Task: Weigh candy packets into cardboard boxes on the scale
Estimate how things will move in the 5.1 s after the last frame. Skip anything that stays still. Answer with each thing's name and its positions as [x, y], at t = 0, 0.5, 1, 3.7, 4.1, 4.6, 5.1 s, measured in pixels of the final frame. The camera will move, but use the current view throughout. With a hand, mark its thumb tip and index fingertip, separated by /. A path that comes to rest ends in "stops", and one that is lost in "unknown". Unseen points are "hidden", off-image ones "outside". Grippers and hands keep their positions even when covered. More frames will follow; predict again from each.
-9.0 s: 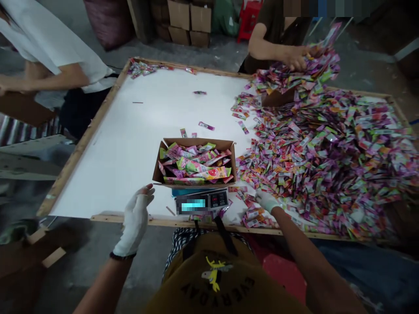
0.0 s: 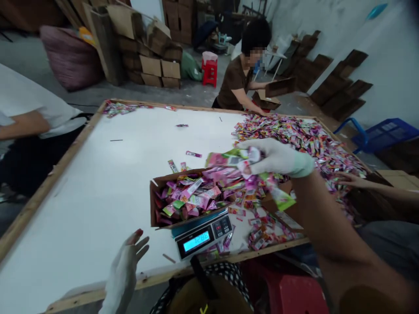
open cardboard box of candy: [280, 201] [280, 201] [280, 201] [204, 194] [206, 200] stops
handful of pink and green candy packets: [239, 170] [200, 172] [260, 158] hidden hidden hidden hidden
left hand: [136, 238]/[138, 234] [114, 264]/[122, 255] [128, 252]/[134, 244] unknown
right hand: [242, 173]/[230, 154] [203, 173]/[198, 169] [260, 159]/[263, 157] [225, 214]/[216, 214] [246, 204]/[238, 193] [227, 197]/[219, 174] [212, 196]/[203, 194]

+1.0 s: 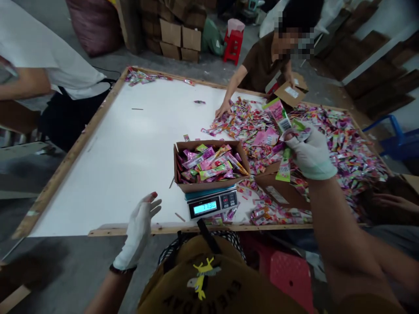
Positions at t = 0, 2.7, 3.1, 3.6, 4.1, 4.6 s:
open cardboard box of candy: [282, 189] [219, 163] [222, 167] stops
handful of pink and purple candy packets: hidden hidden hidden hidden [218, 161] [305, 146]
right hand: [283, 132]/[286, 132] [236, 184]/[227, 183] [261, 174]/[254, 163] [243, 165]/[239, 144] [226, 167]/[217, 164] [309, 142]/[293, 137]

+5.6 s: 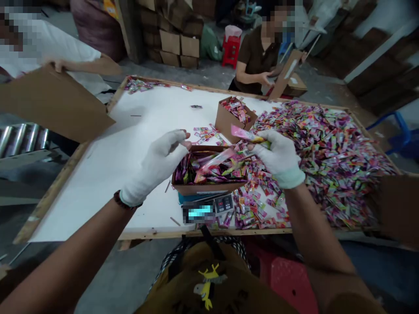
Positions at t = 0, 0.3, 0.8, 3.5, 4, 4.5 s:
open cardboard box of candy: [235, 120] [235, 120] [235, 120] [238, 139] [231, 153] [201, 167]
handful of pink and purple candy packets: [239, 147] [279, 144] [239, 147] hidden hidden hidden
left hand: [190, 144]/[191, 139] [172, 148]/[175, 143] [224, 164]/[226, 163] [215, 124]/[211, 132] unknown
right hand: [249, 144]/[254, 141] [278, 142]/[283, 140] [238, 151]/[239, 145] [248, 157]/[245, 157] [249, 176]/[240, 174] [224, 166]/[218, 156]

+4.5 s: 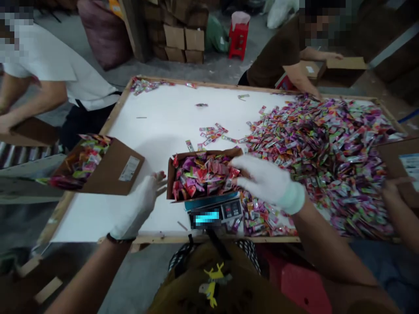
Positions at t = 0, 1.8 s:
right hand: [232, 179]/[225, 167] [306, 171]/[307, 166]

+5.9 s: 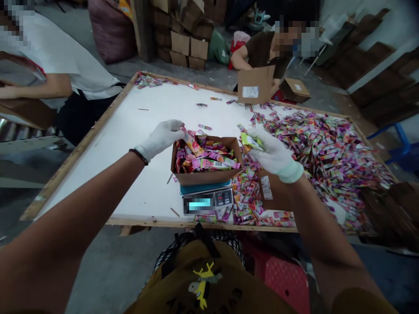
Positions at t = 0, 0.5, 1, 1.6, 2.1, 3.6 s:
handful of green and orange candy packets: [250, 140] [238, 139] hidden hidden hidden hidden
right hand: [249, 151]/[240, 134] [234, 149]/[235, 118] [222, 151]/[219, 150] [248, 161]/[246, 152] [228, 158]/[226, 156] unknown

